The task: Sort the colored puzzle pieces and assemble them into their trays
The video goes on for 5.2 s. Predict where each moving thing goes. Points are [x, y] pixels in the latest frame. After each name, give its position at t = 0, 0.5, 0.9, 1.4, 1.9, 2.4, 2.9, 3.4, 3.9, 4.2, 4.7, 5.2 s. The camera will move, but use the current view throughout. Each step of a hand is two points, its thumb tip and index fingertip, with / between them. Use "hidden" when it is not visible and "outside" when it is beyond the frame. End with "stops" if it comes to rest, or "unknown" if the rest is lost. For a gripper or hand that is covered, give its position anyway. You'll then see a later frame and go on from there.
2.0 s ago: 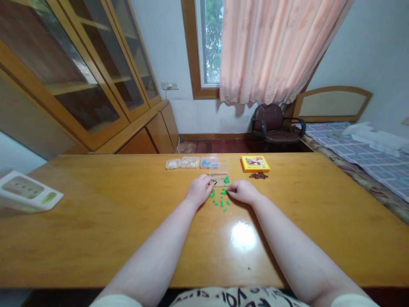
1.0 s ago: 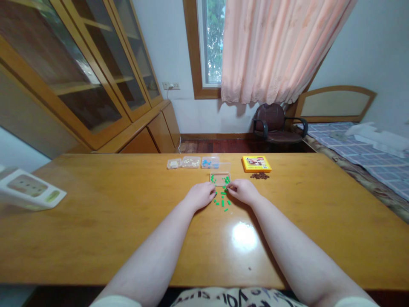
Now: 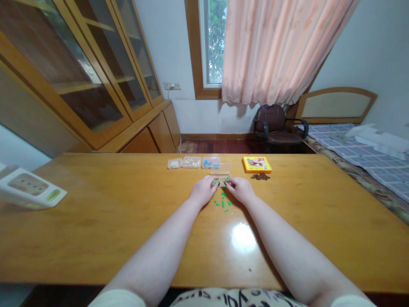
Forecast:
left hand: [217, 185]/[218, 180] [212, 189]/[214, 189] [214, 194]/[212, 192] [214, 193]/[213, 193] [214, 193]/[214, 193] [216, 192]/[217, 189] [216, 188]/[216, 187] [209, 191]/[208, 188] [209, 194]/[209, 194] [213, 186]/[214, 186] [211, 195]/[211, 191] [214, 192]/[213, 193]
right hand: [226, 184]/[226, 183] [228, 192]/[224, 190] [228, 193]/[226, 194] [228, 193]/[228, 195] [229, 192]/[227, 191] [227, 185]/[226, 183] [225, 194]/[223, 192] [226, 195]/[224, 194] [225, 194]/[224, 195] [224, 194]/[224, 196] [227, 196]/[223, 195] [224, 197]/[221, 197]

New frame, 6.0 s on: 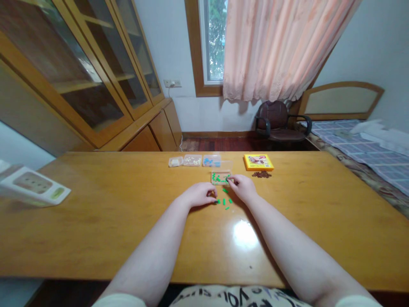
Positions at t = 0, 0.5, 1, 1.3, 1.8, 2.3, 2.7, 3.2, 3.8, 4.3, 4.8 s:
left hand: [216, 202]/[216, 197] [213, 200]/[214, 199] [215, 195]/[215, 196] [217, 186]/[219, 183] [218, 203]/[218, 198] [219, 198]/[219, 194] [219, 194]/[220, 192] [218, 194]/[218, 193] [219, 194]/[220, 187] [217, 192]/[217, 192] [216, 182]/[217, 181]
right hand: [228, 181]/[226, 180] [221, 202]/[220, 199] [224, 182]/[222, 181] [228, 180]/[225, 180] [226, 189]/[226, 192] [228, 196]/[229, 197] [230, 206]/[226, 207] [229, 199]/[226, 200] [231, 205]/[227, 206] [231, 207]/[227, 206] [230, 203]/[230, 206]

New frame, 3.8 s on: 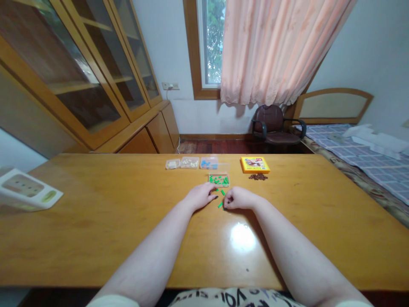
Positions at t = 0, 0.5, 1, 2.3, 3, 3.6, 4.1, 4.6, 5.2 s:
left hand: [216, 197]/[218, 190] [215, 195]/[214, 195] [214, 185]/[215, 183] [217, 197]/[219, 195] [220, 196]/[220, 196] [218, 192]/[217, 188] [215, 197]/[214, 195] [215, 188]/[214, 186] [220, 197]/[224, 192]
right hand: [228, 208]/[225, 209] [228, 209]/[224, 208] [227, 206]/[227, 209] [225, 197]/[223, 198] [226, 196]/[226, 197] [225, 187]/[224, 186] [228, 202]/[226, 196] [227, 196]/[226, 198] [229, 181]/[226, 178]

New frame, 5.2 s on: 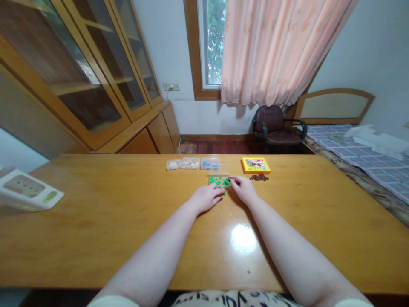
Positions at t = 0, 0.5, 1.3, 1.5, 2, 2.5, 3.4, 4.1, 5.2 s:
left hand: [221, 198]/[225, 193] [219, 194]/[217, 195] [214, 188]/[213, 188] [215, 194]/[213, 192] [217, 194]/[216, 195] [214, 189]/[212, 180] [216, 190]/[214, 180] [218, 188]/[205, 166] [215, 192]/[217, 179]
right hand: [230, 181]/[227, 178] [221, 198]/[221, 197] [225, 187]/[225, 189] [223, 192]/[220, 190] [221, 195]/[219, 193] [221, 194]/[222, 194] [227, 182]/[226, 181] [226, 184]/[234, 165] [214, 198]/[221, 181]

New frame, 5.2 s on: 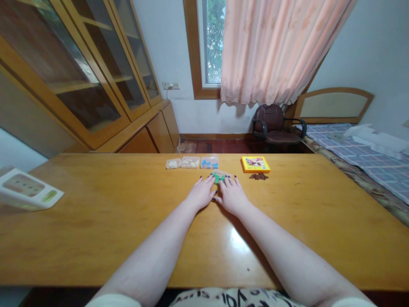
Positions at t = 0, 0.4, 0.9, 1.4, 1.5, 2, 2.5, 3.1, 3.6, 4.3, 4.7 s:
clear plastic box with hinged lid: [221, 178] [231, 173] [229, 165] stops
yellow puzzle case: [256, 165] [256, 165] [256, 165] [254, 164] [254, 165] [269, 169] [275, 173] [256, 178] [236, 187] [225, 183] [222, 183]
pile of brown puzzle pieces: [259, 177] [259, 177] [259, 177] [259, 177] [259, 177] [259, 177] [260, 179] [249, 186] [231, 199] [235, 204] [228, 204]
green puzzle pieces: [220, 179] [229, 175] [224, 167] stops
right hand: [214, 198]/[220, 180] [220, 188]/[232, 176] [219, 177]/[230, 166] [248, 164]/[247, 160] [256, 166]/[252, 162] [269, 169]/[267, 167] [271, 173]/[270, 167] [251, 181]/[251, 172] [233, 194]/[231, 182] [249, 199]/[256, 188] [220, 215]/[233, 195]

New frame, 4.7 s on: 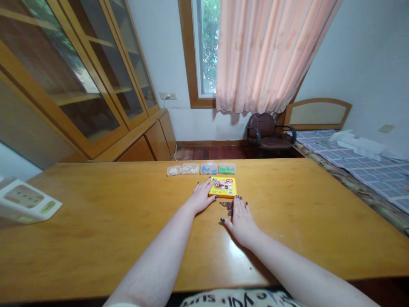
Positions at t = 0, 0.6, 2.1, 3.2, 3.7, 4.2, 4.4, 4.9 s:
left hand: [215, 196]/[215, 181] [214, 194]/[215, 182] [214, 196]/[212, 180] [214, 193]/[209, 175] [211, 189]/[211, 179] [213, 204]/[215, 205] stops
right hand: [222, 218]/[233, 198] [220, 220]/[222, 199] [229, 195]/[229, 177] [229, 188]/[229, 176] [229, 191]/[228, 178] [230, 203]/[228, 205] [230, 206]/[225, 208] [228, 207]/[228, 210]

